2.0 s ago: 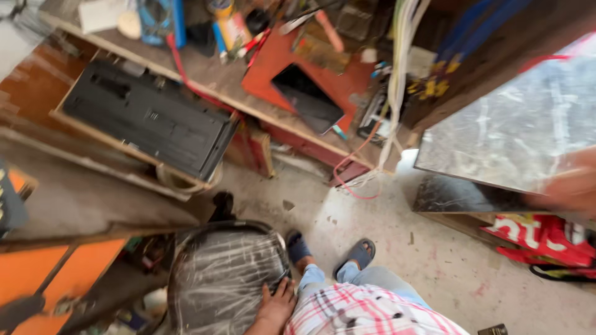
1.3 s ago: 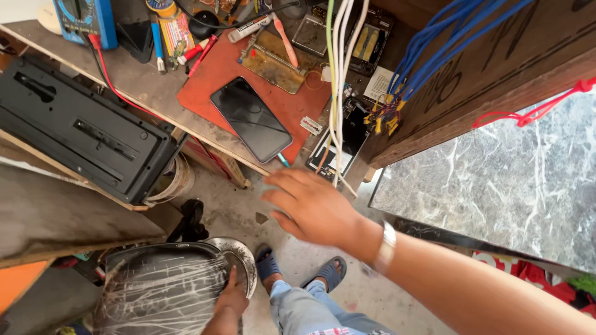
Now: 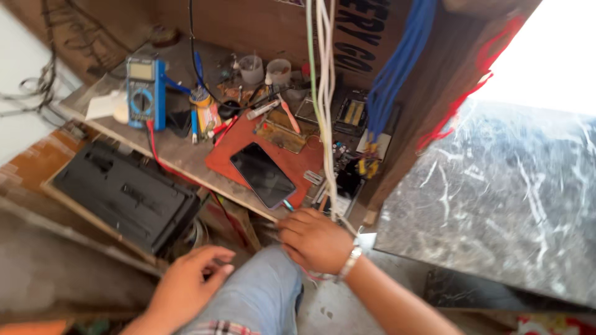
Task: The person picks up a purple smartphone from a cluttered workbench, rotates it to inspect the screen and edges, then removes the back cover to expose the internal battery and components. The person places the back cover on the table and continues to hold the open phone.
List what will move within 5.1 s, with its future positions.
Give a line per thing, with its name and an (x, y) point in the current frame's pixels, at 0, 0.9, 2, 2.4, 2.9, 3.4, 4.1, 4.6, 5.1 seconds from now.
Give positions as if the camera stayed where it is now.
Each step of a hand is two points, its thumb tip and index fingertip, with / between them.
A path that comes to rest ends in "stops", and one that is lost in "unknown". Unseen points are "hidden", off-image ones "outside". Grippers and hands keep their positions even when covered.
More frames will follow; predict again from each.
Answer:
purple smartphone: (263, 174) (272, 187) (269, 175) (269, 170) (275, 163) (271, 162) (273, 165) stops
pink charging cable with teal plug: (321, 207) (314, 207) (212, 223) stops
left hand: (231, 267)/(231, 250) (270, 169)/(260, 142) (263, 162)/(258, 143) (246, 158)/(241, 135) (268, 171)/(284, 166) (264, 171)/(281, 164) (265, 172)/(282, 167) (265, 172)/(282, 167) (259, 166)/(276, 163)
right hand: (286, 248)/(282, 238) (286, 247)/(287, 230) (251, 203)/(282, 165) (256, 200)/(291, 176) (249, 190)/(291, 172) (247, 191)/(289, 166) (241, 196)/(288, 172) (240, 195)/(289, 171) (264, 200)/(294, 184)

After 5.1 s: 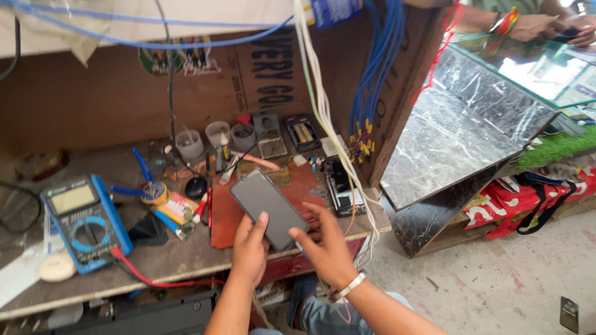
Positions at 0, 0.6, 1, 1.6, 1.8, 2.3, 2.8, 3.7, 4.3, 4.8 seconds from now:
purple smartphone: (269, 209) (267, 210) (269, 211) (301, 226) (316, 250) (314, 274) (325, 280) (315, 255) (291, 247) (285, 238)
pink charging cable with teal plug: (353, 219) (340, 226) (348, 222) (348, 230) stops
left hand: (261, 214)/(269, 204) (262, 213)/(267, 202) (263, 209)/(268, 196) (303, 235)/(305, 211) (289, 242)/(276, 211) (294, 252)/(295, 224) (297, 270)/(299, 240) (284, 245)/(277, 227) (259, 221)/(259, 213) (251, 211)/(258, 205)
right hand: (293, 233)/(305, 205) (304, 270)/(299, 242) (308, 262)/(300, 242) (307, 221)/(297, 217) (319, 236)/(315, 271) (322, 266)/(306, 267) (323, 301)/(330, 246) (306, 277)/(333, 217) (280, 257)/(301, 215) (273, 241)/(290, 205)

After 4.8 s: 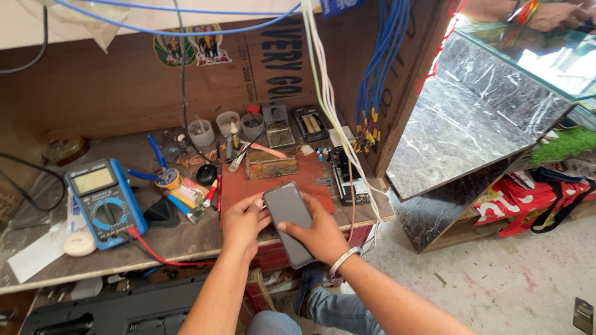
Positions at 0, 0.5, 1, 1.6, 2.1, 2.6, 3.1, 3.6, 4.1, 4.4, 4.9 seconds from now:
purple smartphone: (292, 224) (302, 213) (323, 218) (270, 264) (274, 272) (276, 275) (300, 283) (303, 277) (307, 277) (299, 279) (299, 282)
left hand: (260, 197)/(268, 192) (246, 194)/(253, 192) (262, 235)/(260, 233) (277, 262)/(262, 239) (286, 268)/(268, 248) (295, 272)/(270, 254) (302, 271)/(292, 260) (323, 279)/(300, 251) (334, 294)/(298, 255) (319, 302)/(280, 255) (311, 310)/(283, 257)
right hand: (280, 225)/(298, 192) (290, 209)/(302, 191) (326, 227)/(324, 220) (317, 291)/(302, 280) (321, 304)/(305, 296) (322, 301)/(316, 296) (308, 265)/(311, 256) (323, 243)/(314, 229) (330, 264)/(321, 247) (332, 274)/(324, 264) (332, 280)/(339, 275)

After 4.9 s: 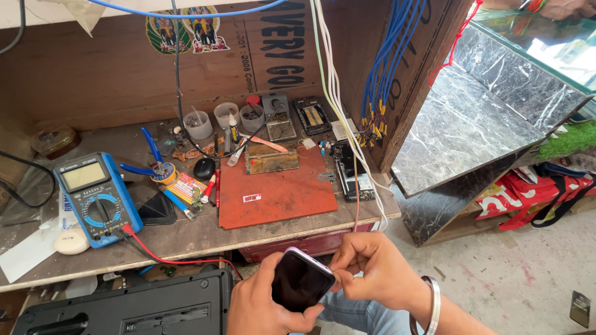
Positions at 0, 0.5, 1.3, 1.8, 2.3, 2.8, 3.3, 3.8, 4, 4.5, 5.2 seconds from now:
purple smartphone: (303, 280) (323, 296) (318, 278) (316, 290) (317, 280) (319, 289) (328, 298) (328, 280) (330, 295) (350, 303) (358, 310)
left hand: (315, 309)/(286, 255) (319, 315)/(305, 268) (300, 297)/(272, 243) (285, 288)/(287, 269) (290, 287)/(277, 253) (273, 282)/(276, 276) (283, 302)/(288, 269) (279, 306)/(280, 264) (283, 305)/(284, 279) (299, 320)/(302, 317) outside/(334, 309)
right hand: (336, 279)/(344, 273) (347, 276)/(324, 253) (326, 309)/(326, 256) (323, 326)/(320, 257) (319, 316)/(324, 250) (327, 332)/(323, 255) outside/(319, 264) (345, 263)/(341, 243) (350, 264)/(350, 254) (361, 275)/(362, 258) (358, 298)/(351, 270)

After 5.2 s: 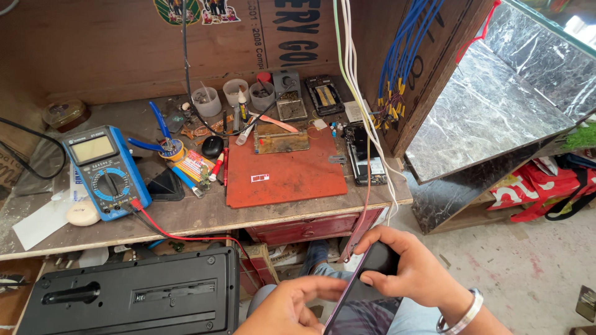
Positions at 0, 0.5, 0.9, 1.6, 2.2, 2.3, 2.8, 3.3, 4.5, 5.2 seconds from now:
purple smartphone: (365, 293) (344, 257) (343, 266) (335, 270) (332, 271) (330, 272) (333, 271) (335, 282) (350, 282) (358, 285)
left hand: (323, 331)/(340, 291) (325, 298)/(327, 256) (325, 294)/(322, 239) (315, 288)/(312, 212) (314, 265)/(312, 225) (307, 263)/(307, 232) (293, 262)/(295, 229) (304, 284)/(283, 244) (300, 299)/(306, 278) (302, 297)/(306, 273)
right hand: (366, 281)/(360, 254) (358, 245)/(352, 225) (340, 253)/(343, 233) (329, 266)/(334, 236) (321, 273)/(331, 238) (318, 278)/(329, 241) (317, 304)/(335, 239) (327, 326)/(341, 252) (375, 242)/(374, 232) (385, 250)/(391, 233)

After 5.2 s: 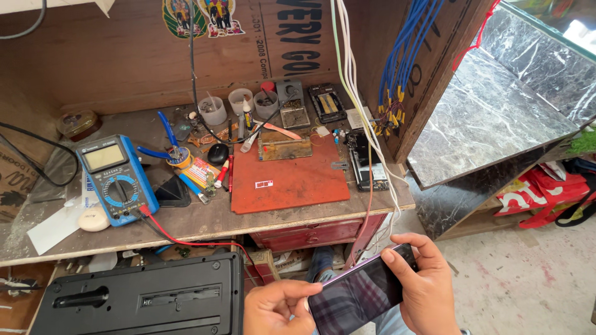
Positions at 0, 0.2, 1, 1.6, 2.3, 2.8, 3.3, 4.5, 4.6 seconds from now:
purple smartphone: (361, 291) (363, 294) (325, 257) (297, 185) (301, 181) (305, 183) (312, 188) stops
left hand: (306, 303)/(310, 278) (304, 302)/(288, 270) (343, 298)/(305, 223) (313, 198)/(293, 174) (326, 202)/(293, 169) (326, 207)/(302, 172) (332, 220)/(301, 172) stops
right hand: (388, 255)/(394, 239) (391, 260)/(398, 242) (329, 230)/(328, 194) (331, 222)/(330, 177) (329, 208)/(334, 185) (338, 208)/(336, 173) (324, 194)/(324, 156) (309, 146)/(311, 142) (307, 143)/(310, 144)

